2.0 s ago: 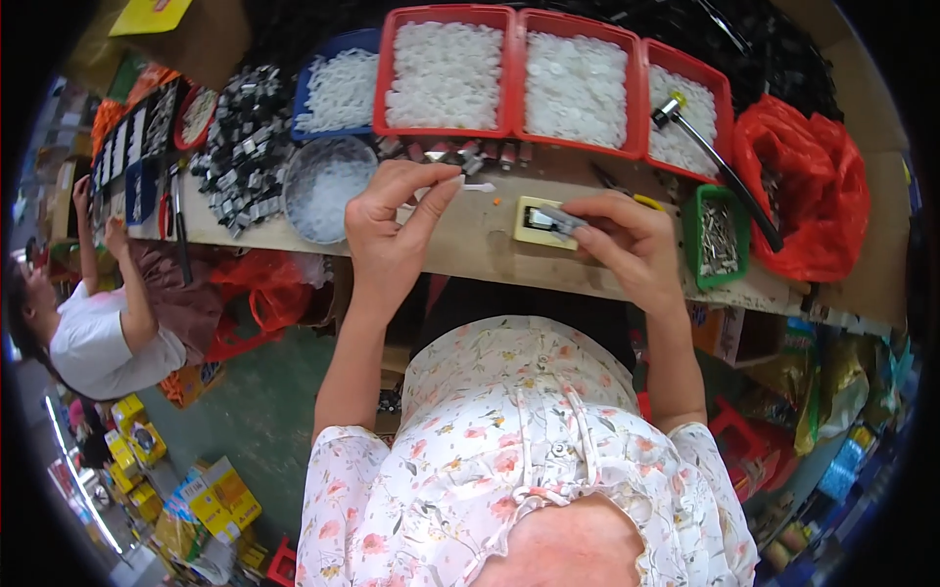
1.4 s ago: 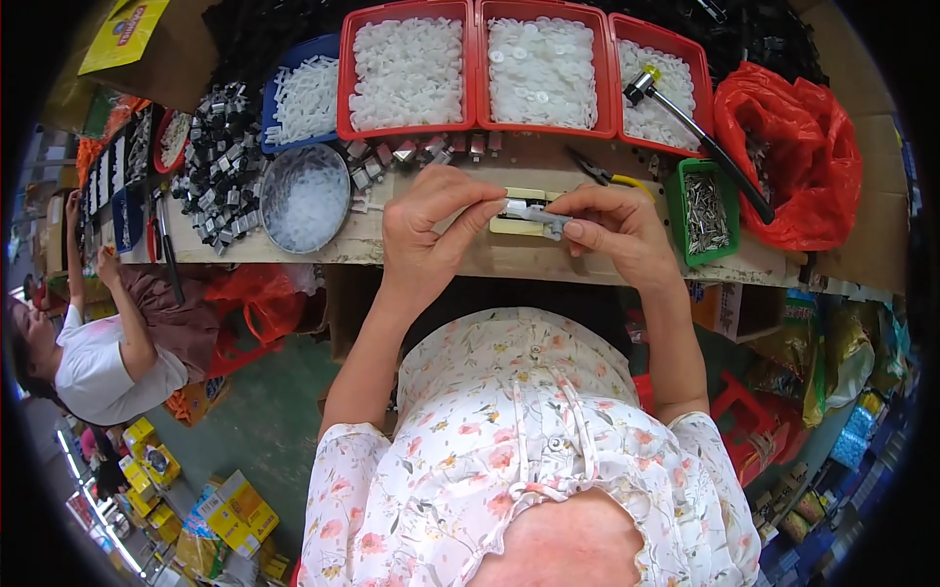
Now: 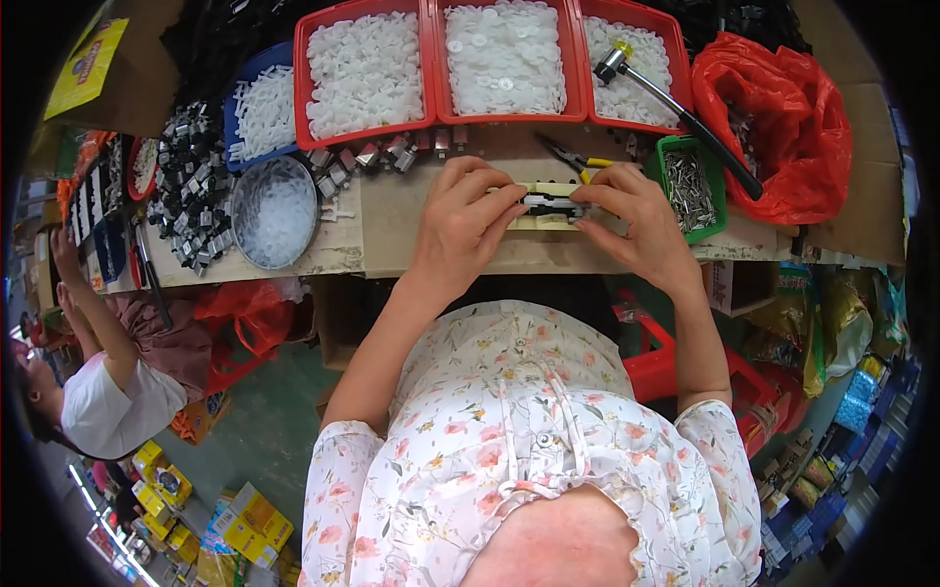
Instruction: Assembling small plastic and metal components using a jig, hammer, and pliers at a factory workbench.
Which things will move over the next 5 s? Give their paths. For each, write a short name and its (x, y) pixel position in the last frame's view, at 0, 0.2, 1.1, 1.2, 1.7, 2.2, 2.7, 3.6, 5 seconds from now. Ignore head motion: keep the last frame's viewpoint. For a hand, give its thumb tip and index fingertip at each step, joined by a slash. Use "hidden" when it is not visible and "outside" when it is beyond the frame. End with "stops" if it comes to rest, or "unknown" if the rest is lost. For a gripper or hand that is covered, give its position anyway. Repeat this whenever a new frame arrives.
left hand: (517, 209)/(516, 189) (517, 208)/(520, 187) (525, 213)/(530, 199) (525, 213)/(530, 199) (521, 211)/(527, 197) (521, 211)/(525, 197) (525, 212)/(532, 196) (496, 213)/(500, 185) (464, 210)/(457, 179)
right hand: (589, 225)/(584, 195) (596, 224)/(592, 193) (668, 251)/(678, 237) (668, 251)/(677, 238) (659, 243)/(670, 240) (637, 242)/(648, 233) (568, 224)/(569, 205) outside (531, 220)/(534, 188)

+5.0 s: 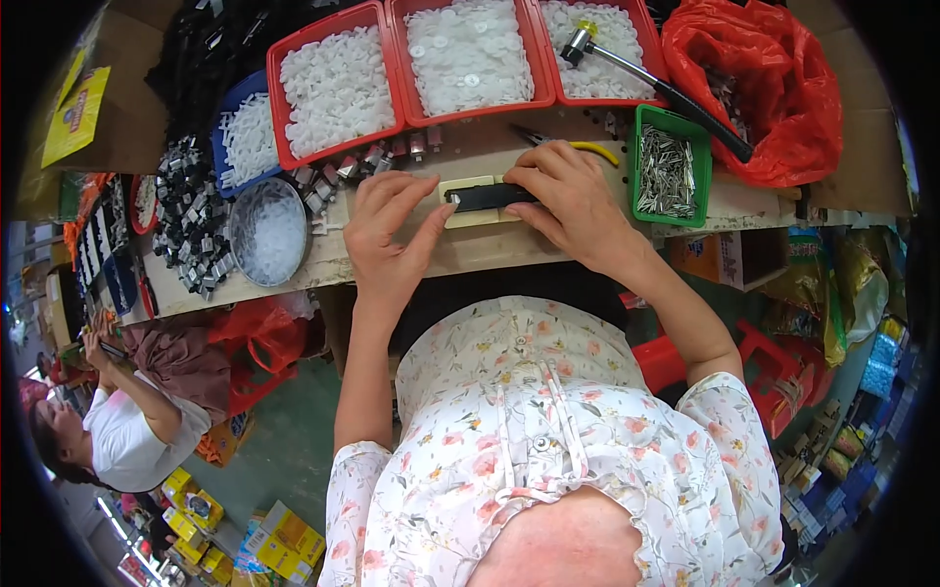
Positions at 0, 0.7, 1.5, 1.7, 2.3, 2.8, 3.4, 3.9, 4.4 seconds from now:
yellow-faced hammer with black grip: (656, 84) (656, 84) (656, 84) (656, 84) (676, 70) (660, 216) (585, 204) (564, 210) (635, 185)
black plastic cover: (492, 195) (528, 193) (527, 196) (527, 195) (529, 191) (528, 187) (494, 186) (490, 190) (509, 189)
left hand: (445, 209)/(433, 180) (505, 214)/(506, 190) (501, 215)/(504, 191) (501, 214)/(505, 192) (504, 210)/(506, 187) (504, 210)/(507, 186) (527, 245)/(524, 197) (531, 252)/(526, 207) (511, 248)/(513, 203)
right hand: (515, 212)/(514, 179) (637, 184)/(657, 160) (635, 203)/(651, 202) (637, 203)/(655, 184) (654, 69)/(657, 54) (638, 228)/(629, 189) (583, 214)/(560, 178) (564, 206)/(537, 166) (612, 196)/(593, 152)

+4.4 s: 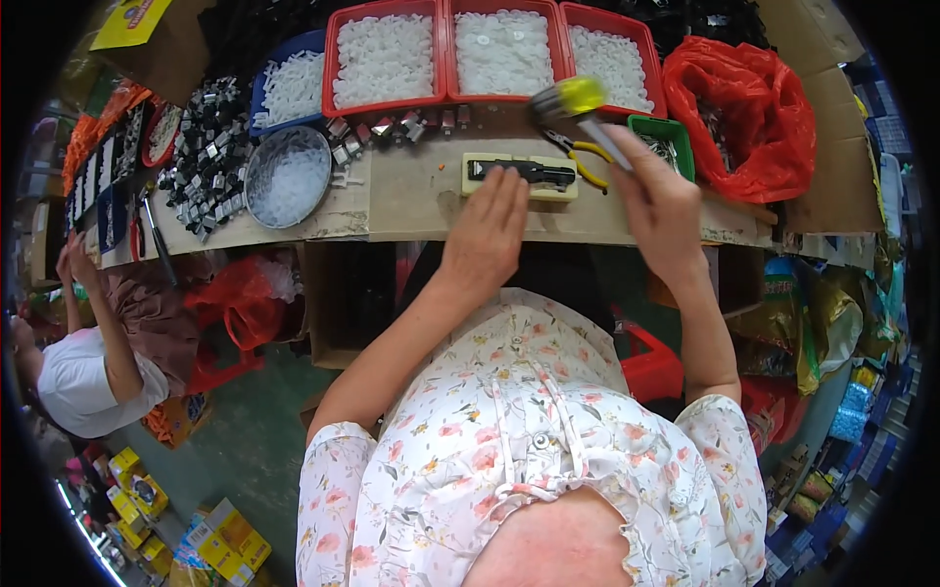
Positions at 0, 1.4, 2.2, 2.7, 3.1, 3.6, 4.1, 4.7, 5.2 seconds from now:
yellow-faced hammer with black grip: (632, 170) (645, 91) stops
yellow-handled pliers: (567, 145) hidden (551, 161) (552, 186) (556, 182) (555, 197) (560, 203) (546, 215) (564, 151)
black plastic housing half: hidden (537, 141) (452, 167) (491, 181) (494, 184) (496, 186) (500, 192) (450, 242) hidden
black plastic cover: (520, 172) (535, 138) (451, 163) (490, 176) (494, 180) (496, 182) (500, 188) (449, 238) hidden
left hand: (514, 226)/(522, 183) (530, 157)/(530, 129) (477, 163)/(467, 150) (512, 182)/(499, 161) (511, 185)/(505, 165) (520, 195)/(508, 177) (520, 197)/(510, 189) (463, 250)/(462, 268) (367, 134)/(371, 124)
right hand: (612, 178)/(600, 137) (599, 169)/(585, 146) (578, 184)/(548, 150) (583, 211)/(568, 194) (590, 210)/(570, 183) (585, 222)/(571, 205) (581, 220)/(572, 205) (565, 228)/(562, 214) (590, 176)/(583, 151)

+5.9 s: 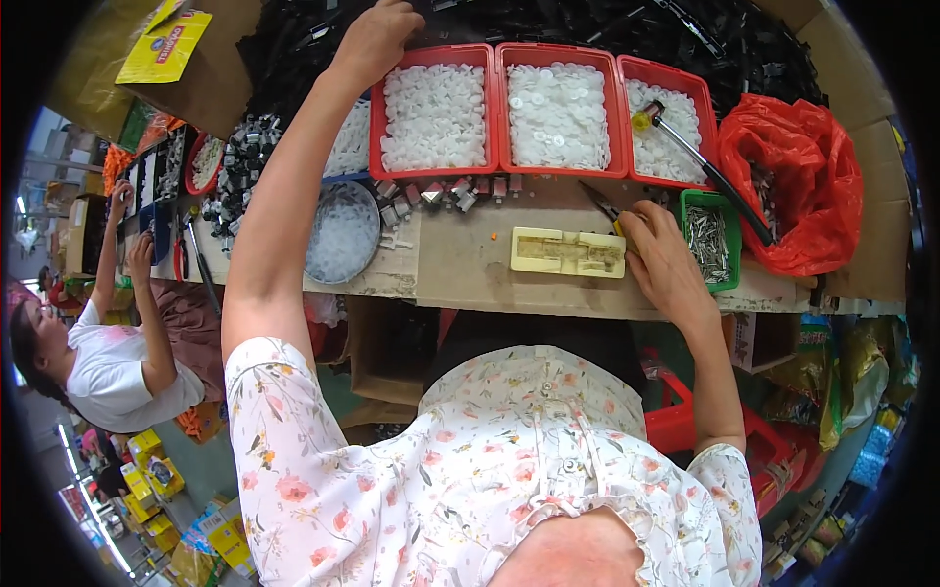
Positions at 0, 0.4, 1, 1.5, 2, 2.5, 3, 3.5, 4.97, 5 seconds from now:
black plastic housing half: hidden (562, 146) (565, 247) (535, 248) (544, 249) (555, 250) (567, 251) stops
small silver motor: hidden hidden hidden hidden (463, 221) (469, 223) (522, 240) (533, 243) stops
left hand: (401, 29)/(417, 20) (505, 160)/(522, 145) (529, 270)/(548, 253) (440, 209)/(453, 184) (438, 212)/(450, 182) (455, 235)/(458, 210) (506, 243)/(507, 233) (523, 263)/(528, 243) (433, 125)/(432, 122) (439, 129)/(439, 125)
right hand: (637, 250)/(628, 215) (627, 212)/(632, 179) (601, 269)/(592, 253) (565, 257)/(546, 236) (483, 227)/(477, 211) (481, 236)/(487, 216) (538, 255)/(536, 233) (545, 254)/(546, 232) (693, 223)/(698, 220) (683, 221)/(686, 217)

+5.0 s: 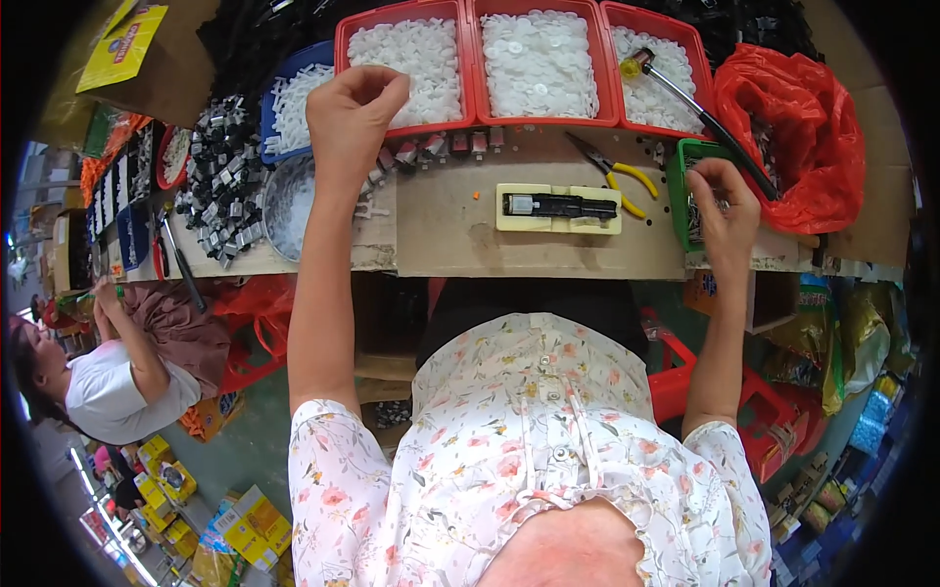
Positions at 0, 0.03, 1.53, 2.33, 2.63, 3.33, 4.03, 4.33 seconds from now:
small white plastic gear: (416, 87) (416, 87) (543, 189) (538, 204) stops
small metal pin: (690, 167) (683, 165) (551, 195) (541, 207) (544, 207) hidden hidden hidden
left hand: (402, 83)/(401, 80) (409, 86)/(408, 83) (535, 199)/(531, 175) (530, 237)/(539, 215) (537, 236)/(541, 214) (522, 206)/(521, 191) (514, 220)/(525, 203) (512, 221)/(526, 204)
right hand: (692, 176)/(697, 173) (682, 173)/(685, 169) (561, 203)/(563, 190) (557, 206)/(556, 194) (561, 205)/(557, 190) (699, 176)/(701, 166) (554, 205)/(557, 195) (555, 206)/(557, 196)

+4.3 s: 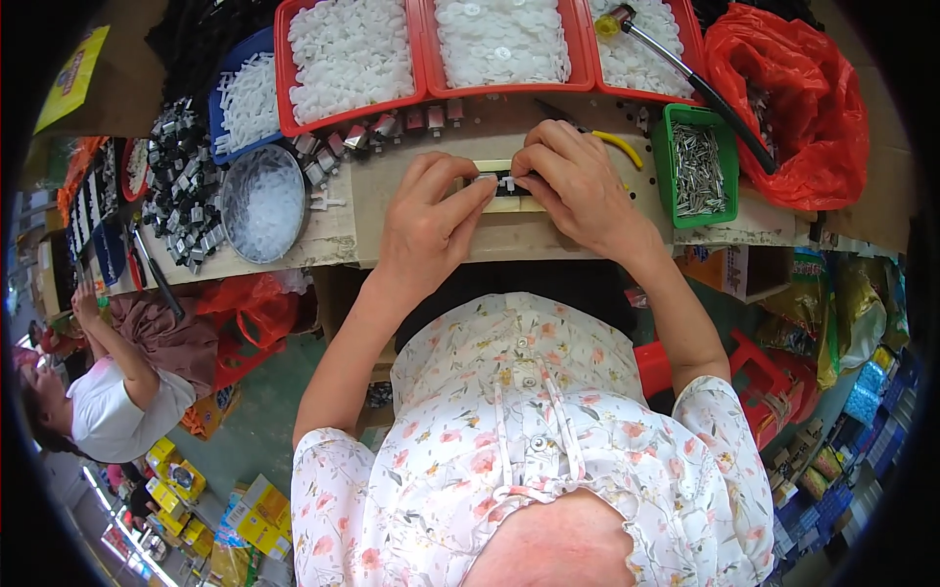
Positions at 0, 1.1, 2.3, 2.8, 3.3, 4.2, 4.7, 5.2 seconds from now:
white plastic disc gear: hidden hidden hidden hidden (550, 142) (556, 165) (540, 177) (512, 180)
small metal pin: hidden hidden hidden hidden (567, 155) (563, 166) (543, 182) (515, 185)
left hand: (479, 200)/(493, 182) (486, 172)/(497, 152) (524, 42)/(526, 38) (553, 78)/(548, 63) (547, 153)/(544, 133) (533, 169)/(538, 152) (533, 198)/(533, 161) (510, 216)/(513, 193)
right hand: (526, 181)/(528, 171) (707, 159)/(710, 148) (696, 130)/(696, 122) (703, 128)/(709, 126) (575, 158)/(584, 149) (566, 169)/(576, 155) (554, 189)/(557, 177) (538, 188)/(539, 175)

